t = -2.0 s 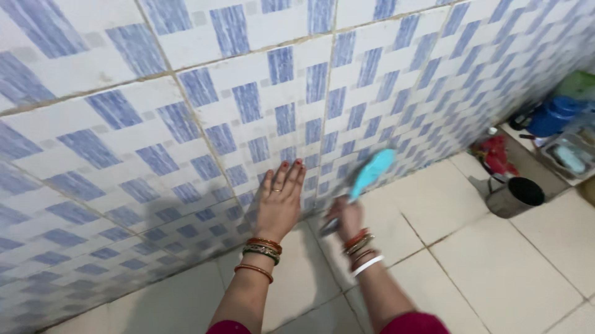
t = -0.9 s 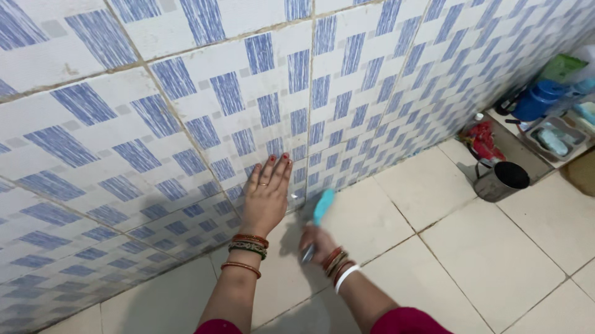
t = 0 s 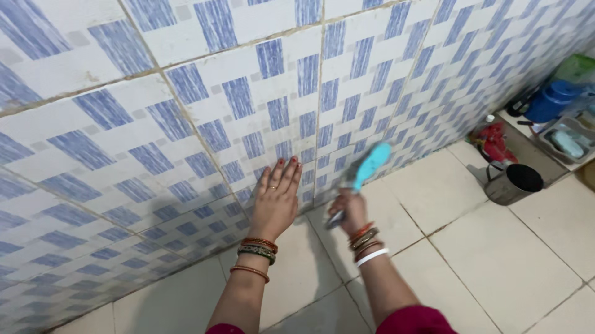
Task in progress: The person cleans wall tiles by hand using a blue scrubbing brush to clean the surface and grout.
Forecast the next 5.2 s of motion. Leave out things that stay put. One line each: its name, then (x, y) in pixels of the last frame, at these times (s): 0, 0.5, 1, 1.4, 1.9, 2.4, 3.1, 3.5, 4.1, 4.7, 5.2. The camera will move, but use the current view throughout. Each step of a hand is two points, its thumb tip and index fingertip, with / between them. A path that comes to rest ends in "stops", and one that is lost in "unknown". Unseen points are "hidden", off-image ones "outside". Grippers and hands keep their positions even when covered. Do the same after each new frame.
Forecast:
turquoise scrubbing brush: (363, 175) (364, 166) (348, 162) (424, 45) outside outside outside outside outside outside outside
left hand: (295, 195)/(298, 165) (295, 193)/(301, 165) (327, 174)/(326, 144) (412, 73)/(417, 18) outside outside outside outside outside outside outside
right hand: (339, 191)/(342, 195) (338, 192)/(340, 197) (339, 190)/(345, 189) (427, 88)/(435, 87) outside outside outside outside outside outside outside

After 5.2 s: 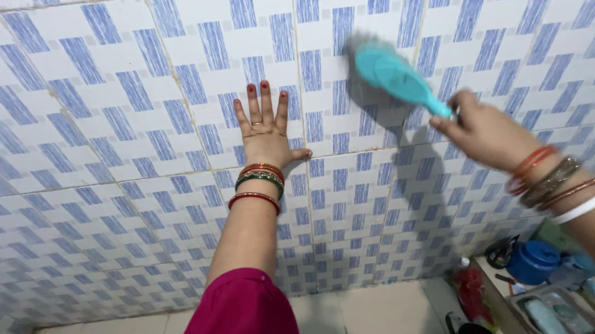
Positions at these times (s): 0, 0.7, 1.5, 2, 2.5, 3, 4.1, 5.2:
turquoise scrubbing brush: (404, 83) (338, 98) (380, 121) (334, 99) (388, 34) (424, 26) (343, 154) (382, 86)
left hand: (312, 156)/(282, 90) (313, 153)/(282, 91) (312, 150)/(283, 92) (313, 150)/(284, 93) (314, 151)/(284, 92) (314, 151)/(284, 91) (313, 156)/(270, 91) (314, 150)/(277, 93)
right hand: (436, 121)/(452, 121) (370, 127)/(377, 125) (408, 138)/(419, 136) (365, 124)/(375, 122) (405, 64)/(418, 67) (438, 63)/(458, 66) (371, 169)/(383, 166) (404, 124)/(419, 120)

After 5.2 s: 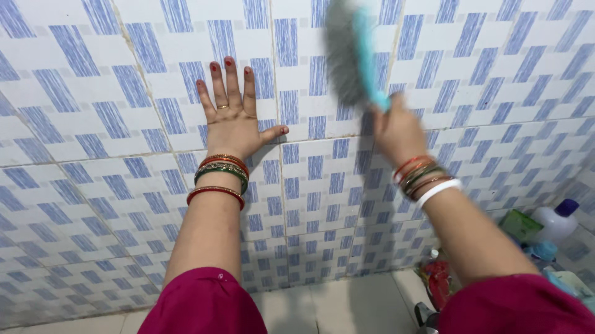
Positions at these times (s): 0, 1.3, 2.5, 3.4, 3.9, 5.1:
turquoise scrubbing brush: (361, 67) (350, 13) (402, 98) (343, 124) (319, 201) (339, 229)
left hand: (286, 132)/(247, 66) (286, 135)/(249, 69) (283, 142)/(249, 90) (268, 160)/(252, 129) (268, 161)/(251, 133) (283, 178)/(252, 133)
right hand: (382, 108)/(396, 105) (366, 50)/(382, 53) (422, 130)/(438, 132) (367, 157)/(377, 148) (352, 209)/(353, 199) (373, 223)/(373, 216)

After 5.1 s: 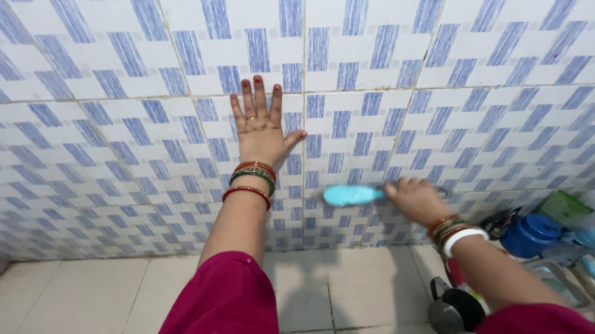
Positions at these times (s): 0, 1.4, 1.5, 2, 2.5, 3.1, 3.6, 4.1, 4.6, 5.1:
turquoise scrubbing brush: (361, 195) (385, 146) (420, 104) (358, 177) (354, 207) (333, 187) (342, 126) (375, 103) (335, 193) (354, 178)
left hand: (306, 134)/(276, 81) (302, 141)/(278, 83) (301, 142)/(278, 84) (299, 150)/(279, 87) (300, 154)/(280, 87) (286, 161)/(281, 89) (285, 162)/(280, 89) (291, 158)/(281, 88) (289, 159)/(281, 90) (305, 148)/(281, 88)
right hand: (398, 192)/(398, 184) (422, 163)/(421, 157) (435, 141)/(441, 137) (396, 183)/(395, 175) (385, 203)/(384, 197) (368, 186)/(372, 181) (373, 152)/(381, 147) (391, 142)/(403, 135) (369, 194)/(369, 187) (388, 187)/(389, 179)

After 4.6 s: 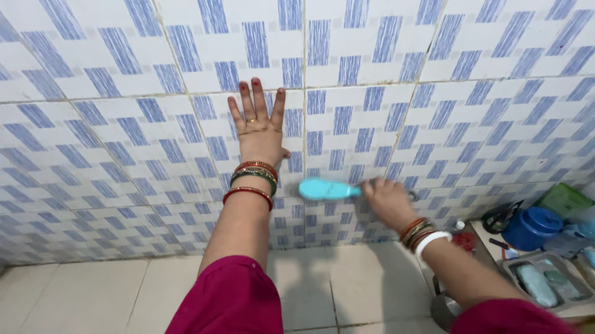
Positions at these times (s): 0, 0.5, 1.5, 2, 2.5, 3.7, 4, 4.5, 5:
turquoise scrubbing brush: (337, 190) (356, 174) (417, 113) (391, 198) (357, 215) (344, 231) (324, 197) (333, 235) (346, 246)
left hand: (290, 156)/(280, 86) (306, 145)/(281, 84) (308, 148)/(278, 88) (309, 195)/(285, 142) (309, 238)/(292, 199) (294, 226)/(280, 194) (285, 223)/(271, 188) (271, 223)/(255, 188) (271, 225)/(254, 190)
right hand: (371, 190)/(371, 183) (390, 183)/(391, 175) (448, 138)/(454, 136) (423, 213)/(425, 207) (392, 241)/(385, 235) (370, 241)/(375, 231) (353, 219)/(360, 211) (356, 241)/(360, 234) (365, 247)/(366, 241)

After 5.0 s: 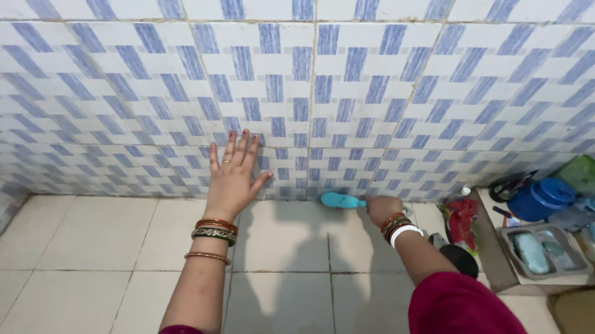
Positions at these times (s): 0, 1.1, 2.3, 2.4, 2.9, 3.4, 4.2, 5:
turquoise scrubbing brush: (347, 201) (368, 154) (392, 145) (396, 172) (386, 138) (334, 156) (349, 150) (329, 192)
left hand: (272, 172)/(257, 135) (289, 177)/(276, 138) (313, 187)/(305, 148) (312, 188)/(305, 150) (310, 191)/(301, 154) (302, 187)/(292, 148) (285, 179)/(271, 139) (296, 182)/(285, 142)
right hand: (366, 203)/(368, 198) (395, 174)/(402, 170) (416, 166)/(423, 158) (424, 185)/(428, 179) (404, 161)/(411, 156) (370, 173)/(373, 167) (369, 170)/(374, 164) (362, 194)/(362, 192)

